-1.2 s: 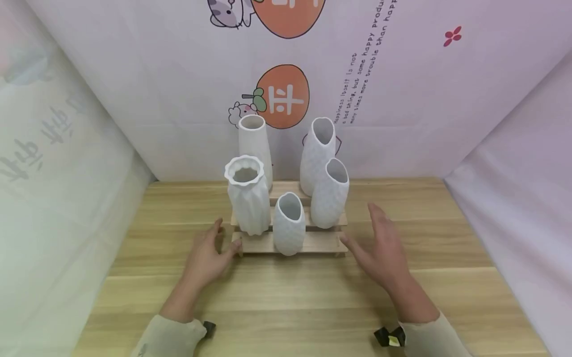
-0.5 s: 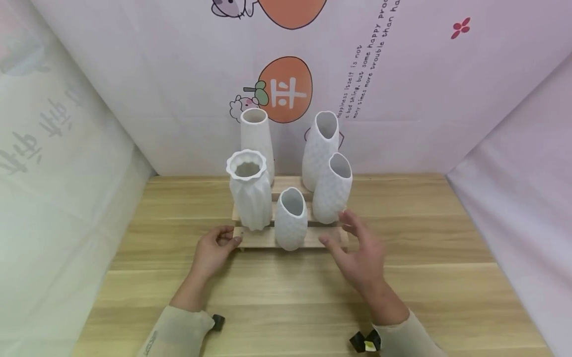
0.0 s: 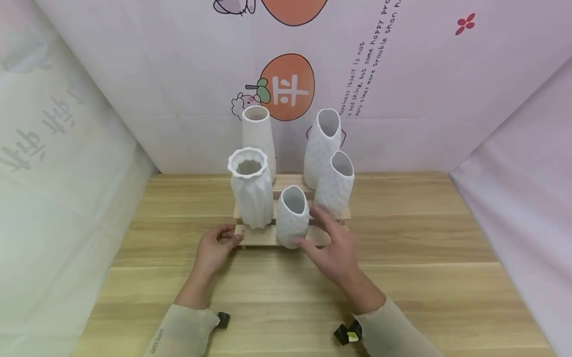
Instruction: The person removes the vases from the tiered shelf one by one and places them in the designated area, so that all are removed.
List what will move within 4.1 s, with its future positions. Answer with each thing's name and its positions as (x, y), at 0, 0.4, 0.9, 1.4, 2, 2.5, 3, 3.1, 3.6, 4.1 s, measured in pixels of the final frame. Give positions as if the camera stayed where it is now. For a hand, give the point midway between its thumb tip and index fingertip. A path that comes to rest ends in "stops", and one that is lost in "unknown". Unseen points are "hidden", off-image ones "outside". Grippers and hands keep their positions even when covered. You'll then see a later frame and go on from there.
short white diamond-textured vase: (292, 218) (292, 217) (293, 218) (299, 222) (316, 222) (327, 223) (340, 225) (343, 225) (357, 223) (367, 217)
right hand: (307, 225) (300, 221) (300, 221) (305, 225) (322, 225) (334, 228) (346, 231) (349, 230) (363, 229) (375, 221)

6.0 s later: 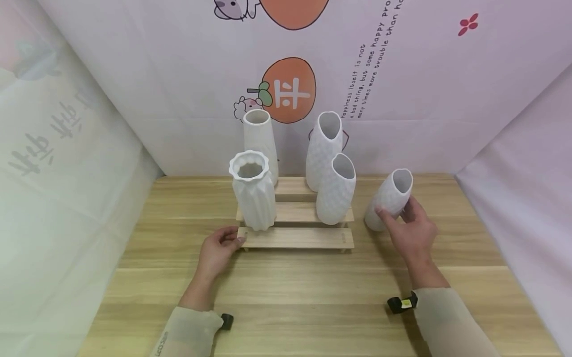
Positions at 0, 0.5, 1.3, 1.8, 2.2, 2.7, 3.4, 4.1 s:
right hand: (396, 201) (396, 202) (396, 204) (403, 202) (411, 205) (406, 206) (385, 207) (364, 205)

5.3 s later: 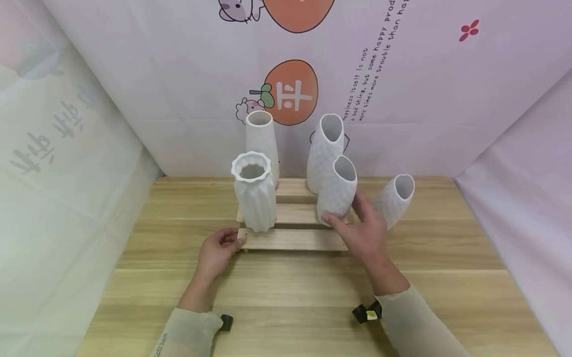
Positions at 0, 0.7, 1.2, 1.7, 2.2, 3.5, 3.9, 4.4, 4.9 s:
medium white diamond-textured vase: (337, 191) (338, 192) (339, 194) (346, 197) (355, 201) (377, 212) (385, 215) (395, 218) (401, 221)
right hand: (341, 202) (341, 199) (342, 201) (351, 205) (360, 210) (380, 222) (389, 225) (398, 227) (404, 229)

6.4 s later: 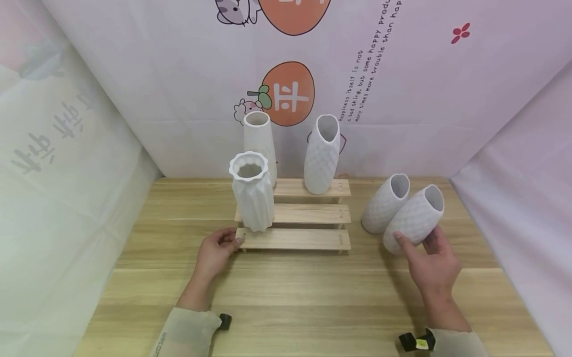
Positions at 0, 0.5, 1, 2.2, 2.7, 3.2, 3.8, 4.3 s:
medium white diamond-textured vase: (414, 219) (420, 217) (422, 213) (419, 206) stops
right hand: (418, 226) (424, 224) (426, 220) (422, 211) (422, 212) (427, 213) (436, 215) (428, 220)

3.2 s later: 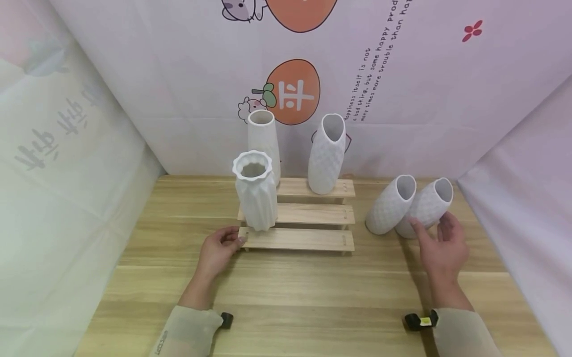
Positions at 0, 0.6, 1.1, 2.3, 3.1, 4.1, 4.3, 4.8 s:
right hand: (434, 215) (442, 217) (434, 222) (400, 227) (370, 225) (335, 220) (329, 219) (314, 216)

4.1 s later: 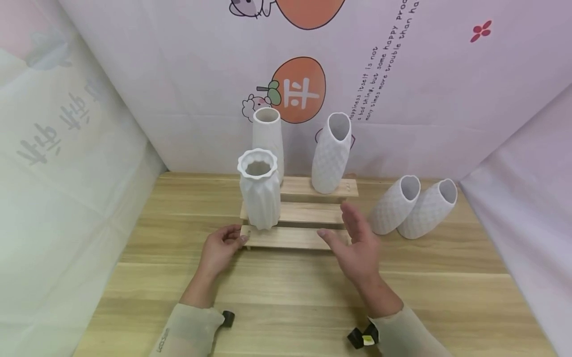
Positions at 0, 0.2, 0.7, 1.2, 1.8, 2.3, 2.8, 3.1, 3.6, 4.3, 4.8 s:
white ribbed vase with scalloped rim: (260, 189) (260, 189) (260, 189) (260, 189) (260, 189) (261, 190) (261, 190) (261, 190) (259, 192) (270, 199) (284, 203)
right hand: (339, 220) (333, 219) (318, 215) (302, 211) (282, 206) (270, 200) (266, 195) (267, 194) (269, 195) (278, 205) (292, 210)

